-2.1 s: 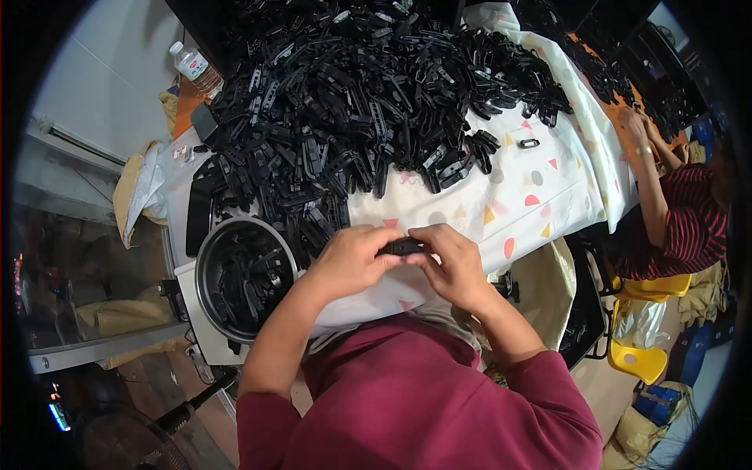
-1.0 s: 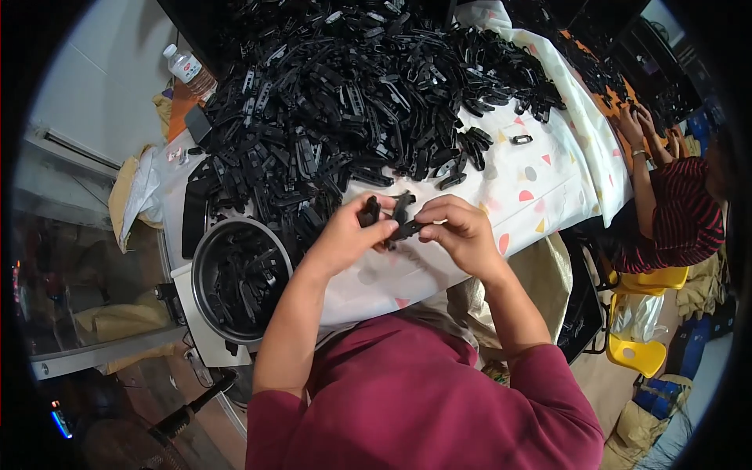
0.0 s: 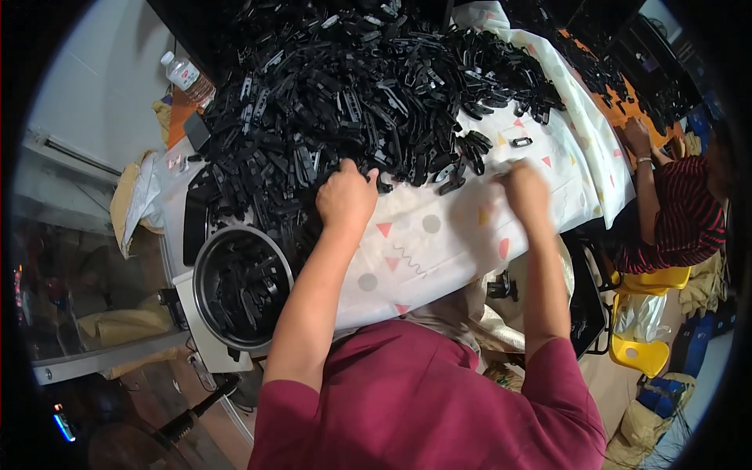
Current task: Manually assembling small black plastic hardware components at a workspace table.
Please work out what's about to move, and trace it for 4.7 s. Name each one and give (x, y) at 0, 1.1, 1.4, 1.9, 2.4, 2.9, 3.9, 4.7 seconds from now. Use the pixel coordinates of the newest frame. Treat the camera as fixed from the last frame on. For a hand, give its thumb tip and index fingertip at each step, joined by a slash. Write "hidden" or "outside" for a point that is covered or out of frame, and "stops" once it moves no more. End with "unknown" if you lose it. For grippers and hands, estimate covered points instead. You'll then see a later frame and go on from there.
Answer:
black slotted clip piece: (503, 176) (562, 144) stops
black plastic clip assembly: hidden (395, 235) (399, 240) (290, 265) hidden hidden hidden hidden
black slotted clip piece: hidden hidden hidden hidden (466, 185) (437, 198) (339, 255) (365, 267)
long black clip base: hidden hidden hidden hidden hidden hidden (303, 293) (313, 280)
left hand: (375, 174)/(352, 172) (407, 240)/(393, 214) (406, 264)/(390, 235) (295, 281)/(284, 258) (243, 274)/(228, 252) (346, 166)/(340, 165) (302, 313)/(295, 291) (293, 265)/(314, 252)
right hand: (493, 185)/(496, 172) (411, 254)/(418, 232) (413, 253)/(420, 234) (428, 200)/(426, 178) (460, 192)/(462, 181) (446, 203)/(441, 187) (349, 280)/(336, 255) (374, 274)/(368, 253)

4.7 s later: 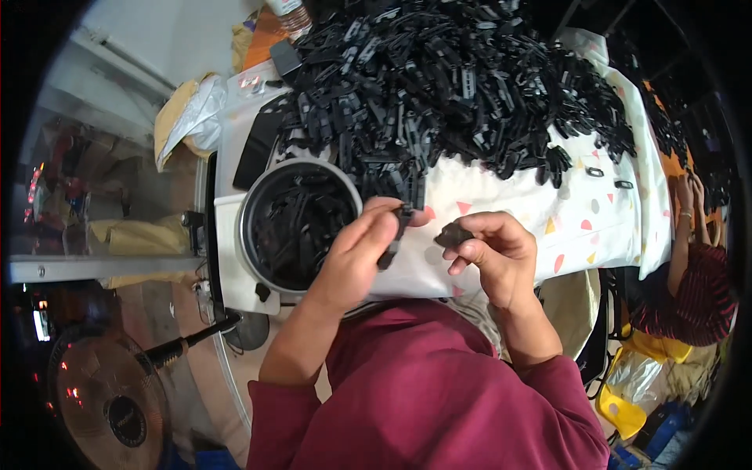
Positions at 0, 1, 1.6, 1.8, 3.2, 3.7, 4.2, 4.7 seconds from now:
black slotted clip piece: (454, 236) (480, 243) hidden hidden hidden hidden hidden hidden
long black clip base: (394, 236) (477, 228) (402, 158) hidden hidden hidden hidden hidden
long black clip base: hidden hidden hidden hidden (451, 182) (461, 201) (475, 217) (431, 189)
black slotted clip piece: hidden hidden hidden hidden (470, 194) (476, 214) (480, 232) hidden
left hand: (379, 214)/(400, 208) (467, 253)/(465, 217) (418, 157)/(411, 149) (453, 142)/(437, 146) (458, 183)/(449, 182) (460, 211)/(451, 200) (475, 246)/(463, 215) (441, 176)/(432, 170)
right hand: (460, 246)/(460, 223) (487, 255)/(498, 240) (497, 169)/(508, 148) (502, 176)/(506, 156) (472, 199)/(466, 185) (488, 223)/(486, 200) (484, 249)/(501, 224) (511, 215)/(517, 204)

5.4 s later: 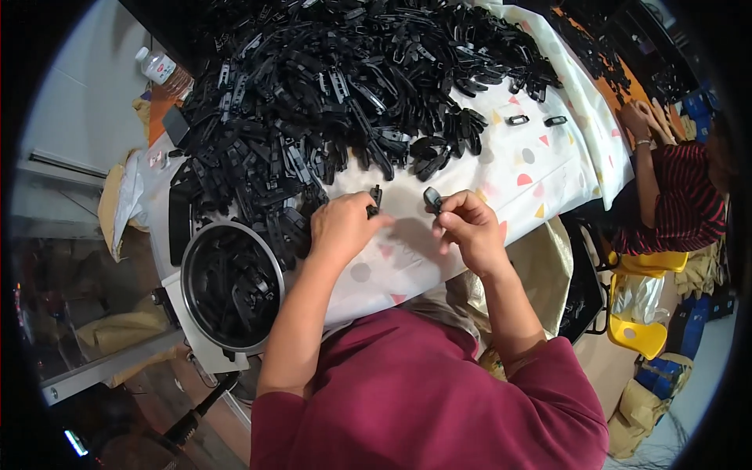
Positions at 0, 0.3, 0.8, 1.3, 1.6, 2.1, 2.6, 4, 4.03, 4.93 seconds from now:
black slotted clip piece: (434, 201) (402, 243) (394, 248) (214, 285) hidden hidden hidden hidden hidden hidden
long black clip base: (375, 201) (397, 219) (389, 232) (215, 279) hidden hidden hidden hidden hidden hidden
black slotted clip piece: hidden hidden hidden hidden (427, 171) (405, 210) (382, 270) hidden hidden hidden
long black clip base: hidden hidden hidden hidden hidden (353, 231) (379, 248) hidden hidden hidden
long black clip base: hidden hidden hidden hidden hidden hidden hidden (359, 184) (355, 184) (366, 231)
black slotted clip piece: hidden hidden hidden hidden hidden hidden hidden (399, 189) (396, 193) (371, 247)
left hand: (378, 217)/(367, 208) (389, 230)/(391, 222) (395, 263)/(379, 235) (228, 291)/(211, 273) (324, 228)/(314, 225) (350, 246)/(343, 232) (371, 243)/(377, 240) (361, 186)/(365, 170) (363, 187)/(362, 171) (371, 269)/(348, 227)
right hand: (436, 217)/(444, 209) (416, 245)/(414, 234) (400, 246)/(410, 216) (440, 172)/(434, 157) (440, 180)/(436, 168) (420, 212)/(414, 197) (396, 266)/(396, 252) (404, 192)/(407, 178) (400, 191)/(404, 181) (376, 256)/(388, 239)

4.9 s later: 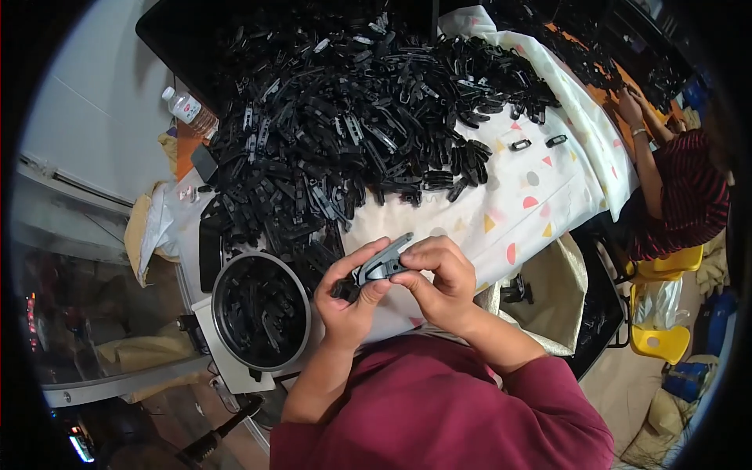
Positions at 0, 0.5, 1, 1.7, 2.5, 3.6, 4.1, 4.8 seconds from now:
long black clip base: (383, 255) (342, 294) hidden hidden hidden hidden hidden hidden
black slotted clip piece: (388, 269) (357, 297) hidden hidden hidden hidden hidden hidden
long black clip base: hidden hidden hidden (390, 232) (381, 245) hidden hidden hidden
black slotted clip piece: hidden hidden (441, 180) (394, 255) (392, 250) hidden hidden hidden
black slotted clip piece: hidden hidden hidden hidden hidden (432, 252) (404, 261) hidden
left hand: (388, 288)/(368, 252) (348, 308)/(335, 281) (354, 251)/(346, 227) (361, 240)/(369, 212) (380, 247)/(374, 232) (408, 241)/(401, 247) (409, 273)/(402, 243) (305, 284)/(297, 266)
right hand: (393, 277)/(403, 262) (366, 318)/(364, 281) (444, 189)/(446, 168) (400, 264)/(396, 240) (399, 260)/(407, 231) (444, 250)/(439, 239) (417, 267)/(419, 254) (450, 228)/(445, 213)

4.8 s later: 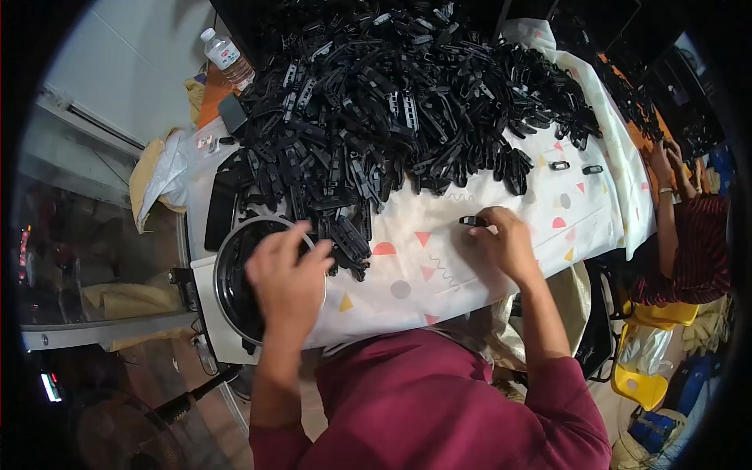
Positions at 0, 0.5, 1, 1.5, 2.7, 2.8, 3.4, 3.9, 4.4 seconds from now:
black slotted clip piece: (474, 221) (471, 235) (450, 254) (453, 268) hidden hidden hidden hidden hidden
long black clip base: hidden hidden (437, 230) (438, 253) (403, 249) (401, 247) (393, 252) hidden hidden
long black clip base: hidden hidden hidden hidden hidden hidden (416, 251) (440, 251) (446, 258)
black slotted clip piece: hidden hidden hidden hidden hidden hidden (457, 260) (436, 271) (444, 273)
left hand: (321, 265)/(317, 243) (350, 242)/(348, 241) (417, 235)/(399, 229) (448, 298)/(433, 245) (400, 259)/(394, 232) (397, 257)/(389, 234) (423, 266)/(410, 245) (436, 272)/(431, 253) (444, 315)/(426, 254)
right hand: (479, 232)/(477, 216) (473, 236)/(470, 216) (449, 265)/(456, 247) (445, 276)/(457, 260) (474, 210)/(477, 198) (496, 200)/(499, 187) (468, 257)/(471, 251) (449, 278)/(454, 269) (456, 281)/(460, 276)

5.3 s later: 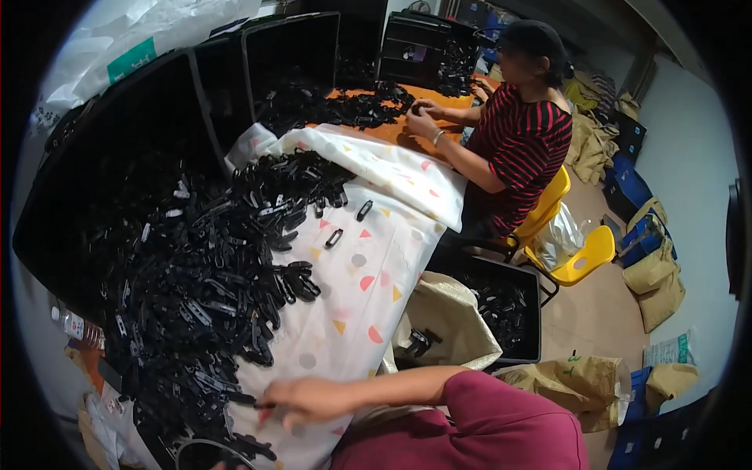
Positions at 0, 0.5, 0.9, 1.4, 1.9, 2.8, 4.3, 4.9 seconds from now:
long black clip base: (244, 399) (267, 402) (257, 406) (258, 403) (253, 417) hidden hidden hidden
black slotted clip piece: hidden (260, 353) (276, 356) (271, 392) (268, 420) hidden hidden hidden
left hand: outside/(231, 467) (262, 425)/(254, 413) (270, 409)/(261, 407) (244, 404)/(247, 394) (262, 444)/(245, 424) (255, 357)/(250, 362) (289, 410)/(269, 390) (259, 348)/(243, 353)
right hand: (286, 427)/(268, 408) (279, 347)/(261, 340) (289, 364)/(286, 356) (293, 397)/(267, 390) (284, 413)/(270, 397) (282, 320)/(278, 310) (293, 392)/(276, 375) (299, 318)/(299, 307)

